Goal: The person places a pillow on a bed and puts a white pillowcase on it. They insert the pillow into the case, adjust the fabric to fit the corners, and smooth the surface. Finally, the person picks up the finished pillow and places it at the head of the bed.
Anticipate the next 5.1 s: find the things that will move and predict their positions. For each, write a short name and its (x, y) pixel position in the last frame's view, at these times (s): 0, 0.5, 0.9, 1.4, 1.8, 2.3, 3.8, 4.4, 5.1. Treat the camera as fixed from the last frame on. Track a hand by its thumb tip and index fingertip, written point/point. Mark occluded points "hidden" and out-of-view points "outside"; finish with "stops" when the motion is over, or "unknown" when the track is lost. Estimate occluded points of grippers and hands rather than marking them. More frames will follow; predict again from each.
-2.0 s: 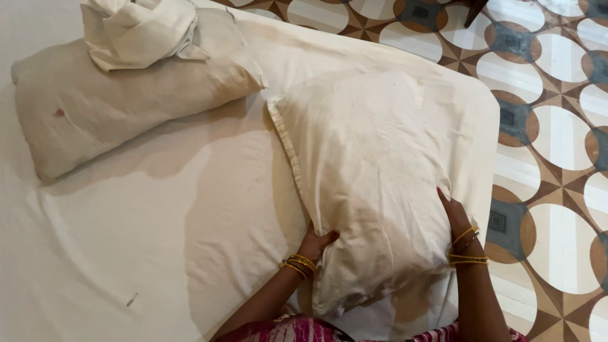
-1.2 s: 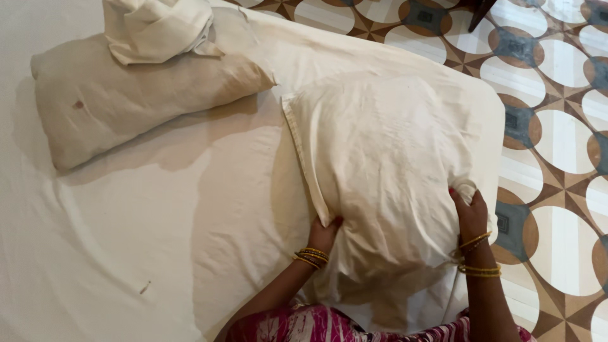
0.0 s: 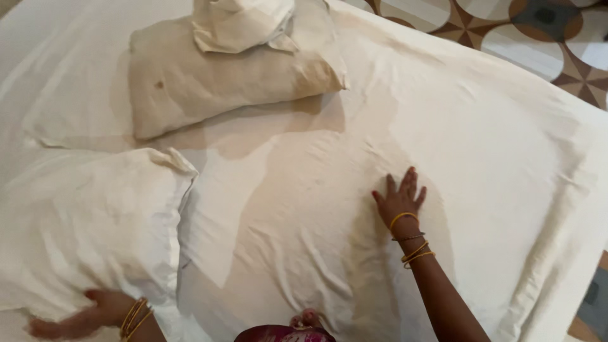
pillow in white pillowcase: (85, 233) (144, 191) stops
white pillowcase: (243, 21) (243, 21) (263, 22) (318, 29) (483, 234) (509, 302) outside (466, 279) (491, 265)
left hand: (76, 287)/(37, 314) (272, 128)/(269, 112) (265, 37)/(240, 2) (340, 103)/(344, 84) (399, 244)/(439, 245) (433, 313)/(461, 243) (405, 215)/(407, 200) (455, 210)/(463, 206) (496, 182)/(512, 162)
right hand: (370, 191)/(386, 171) (384, 196)/(397, 175) (385, 191)/(397, 171) (390, 194)/(403, 174) (518, 250)/(504, 230) (518, 284)/(509, 261) (443, 260)/(426, 239) (490, 273)/(508, 261) (536, 323)/(544, 314)

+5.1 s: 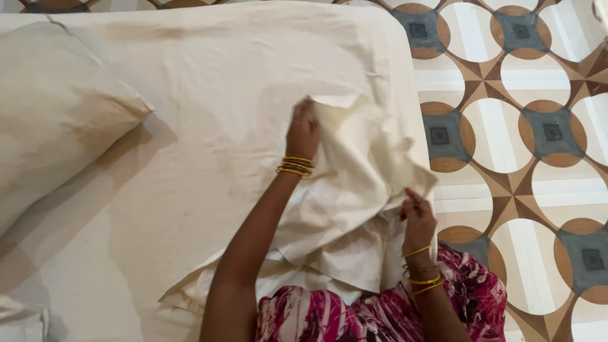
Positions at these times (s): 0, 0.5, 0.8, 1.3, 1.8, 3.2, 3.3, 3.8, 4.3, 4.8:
white pillowcase: (342, 195) (318, 216) (307, 232) (319, 221) (318, 183) (301, 154) (300, 155) (302, 167) (303, 167) (304, 156)
left hand: (315, 119)/(313, 97) (262, 167)/(219, 145) (231, 204)/(229, 184) (200, 199)/(214, 177) (211, 138)/(218, 120) (204, 214)/(188, 213) (204, 216)/(192, 218) (196, 224)/(182, 231) (282, 217)/(275, 189) (265, 203)/(251, 177)
right hand: (405, 203)/(407, 192) (433, 184)/(421, 184) (382, 222)/(384, 215) (450, 179)/(447, 161) (399, 119)/(409, 104) (345, 245)/(349, 256) (342, 244)/(346, 254) (379, 264)/(400, 272) (341, 232)/(352, 206) (330, 240)/(340, 211)

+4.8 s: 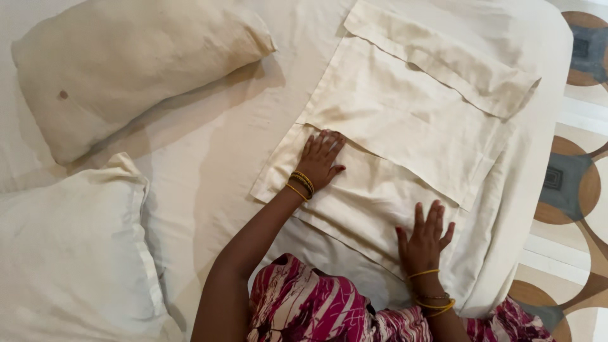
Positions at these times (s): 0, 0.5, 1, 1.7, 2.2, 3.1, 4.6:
stained beige pillow: (133, 65) (133, 65) (157, 52) (272, 147) outside outside outside
left hand: (344, 166)/(342, 137) (293, 90)/(301, 91) (233, 45)/(249, 61) (119, 161)/(112, 190) outside (320, 219)/(269, 178) (339, 129)/(342, 120)
right hand: (396, 225)/(419, 201) (389, 222)/(404, 199) (391, 218)/(406, 195) (410, 235)/(425, 214) (404, 297)/(397, 271) outside (375, 211)/(386, 203)

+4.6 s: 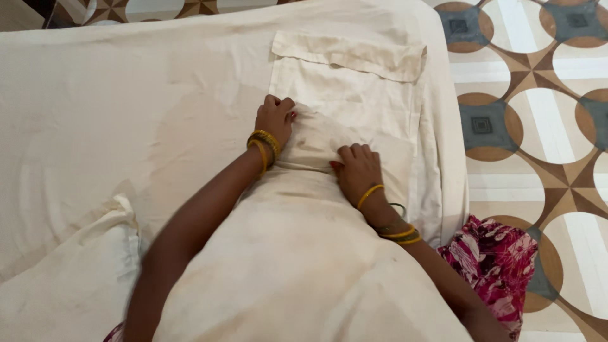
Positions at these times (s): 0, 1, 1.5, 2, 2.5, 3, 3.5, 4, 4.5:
stained beige pillow: (304, 252) (300, 238) (307, 236) (307, 238) (307, 237) (308, 236) (308, 236) (305, 233) (305, 232)
white pillowcase: (347, 100) (336, 99) (340, 97) (339, 99) (340, 98) (341, 97) (339, 95) (336, 92) (334, 89)
left hand: (290, 118)/(290, 112) (294, 142)/(295, 125) (296, 141)/(275, 126) (297, 141)/(276, 126) (297, 140)/(276, 126) (297, 140)/(276, 126) (295, 141)/(294, 123) (295, 140)/(299, 127) (293, 139)/(305, 129)
right hand: (335, 165)/(341, 156) (331, 137)/(339, 140) (335, 132)/(345, 140) (336, 132)/(345, 138) (338, 131)/(344, 131) (341, 129)/(343, 125) (342, 129)/(341, 116) (342, 130)/(336, 117) (338, 130)/(333, 112)

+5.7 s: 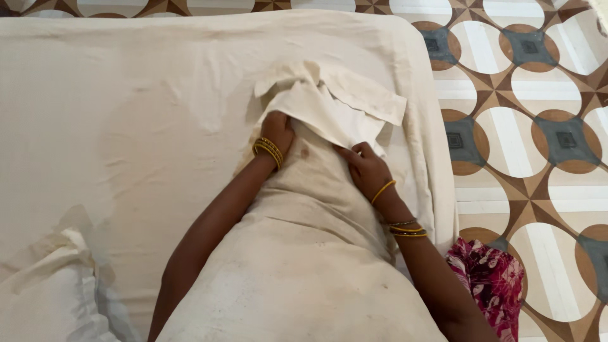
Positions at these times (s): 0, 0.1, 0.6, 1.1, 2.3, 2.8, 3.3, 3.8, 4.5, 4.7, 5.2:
stained beige pillow: (304, 252) (305, 247) (316, 247) (321, 253) (328, 239) (329, 241) (327, 238) (327, 238) (324, 241) stops
white pillowcase: (328, 106) (332, 102) (304, 97) (312, 102) (310, 97) (314, 96) (304, 90) (321, 101) (323, 115) stops
left hand: (287, 120)/(288, 116) (283, 105)/(284, 102) (266, 123)/(259, 126) (314, 183)/(274, 147) (352, 143)/(351, 131) (350, 141)/(353, 126) (346, 89)/(351, 83) (370, 147)/(378, 142) (389, 178)/(381, 167) stops
right hand: (351, 160)/(335, 144) (357, 148)/(344, 136) (341, 147)/(334, 134) (349, 152)/(353, 134) (346, 155)/(352, 138) (366, 148)/(391, 138) (338, 163)/(350, 144) (348, 167)/(356, 153) (352, 172)/(356, 165) (354, 169)/(361, 160) (355, 167)/(358, 164)

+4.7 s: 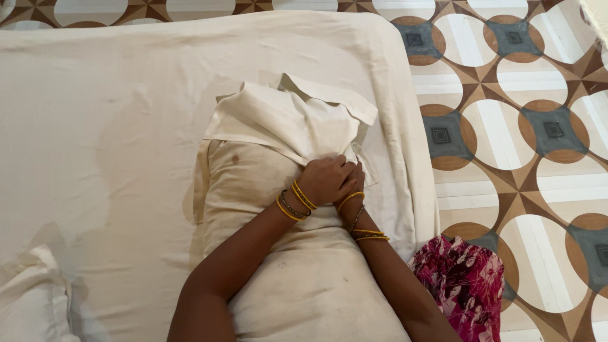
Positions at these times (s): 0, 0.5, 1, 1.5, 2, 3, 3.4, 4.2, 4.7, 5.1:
stained beige pillow: (296, 252) (298, 253) (298, 253) (298, 254) (300, 254) (301, 253) (297, 248) (295, 242) (296, 228) (292, 215)
white pillowcase: (292, 121) (293, 121) (294, 120) (293, 120) (294, 120) (293, 119) (285, 113) (286, 120) (280, 115) (282, 116)
left hand: (356, 181)/(351, 169) (356, 181)/(352, 169) (356, 180)/(351, 169) (357, 180)/(351, 170) (357, 180)/(351, 169) (356, 177)/(351, 162) (358, 152)/(351, 147) (245, 167)/(218, 131) (219, 148)/(187, 133) (222, 138)/(213, 122)
right hand: (326, 174)/(334, 165) (329, 172)/(332, 169) (330, 173)/(332, 167) (329, 172)/(333, 166) (330, 171)/(333, 166) (332, 179)/(331, 166) (313, 192)/(316, 172) (317, 186)/(340, 158) (390, 131)/(378, 135) (348, 98)/(337, 114)

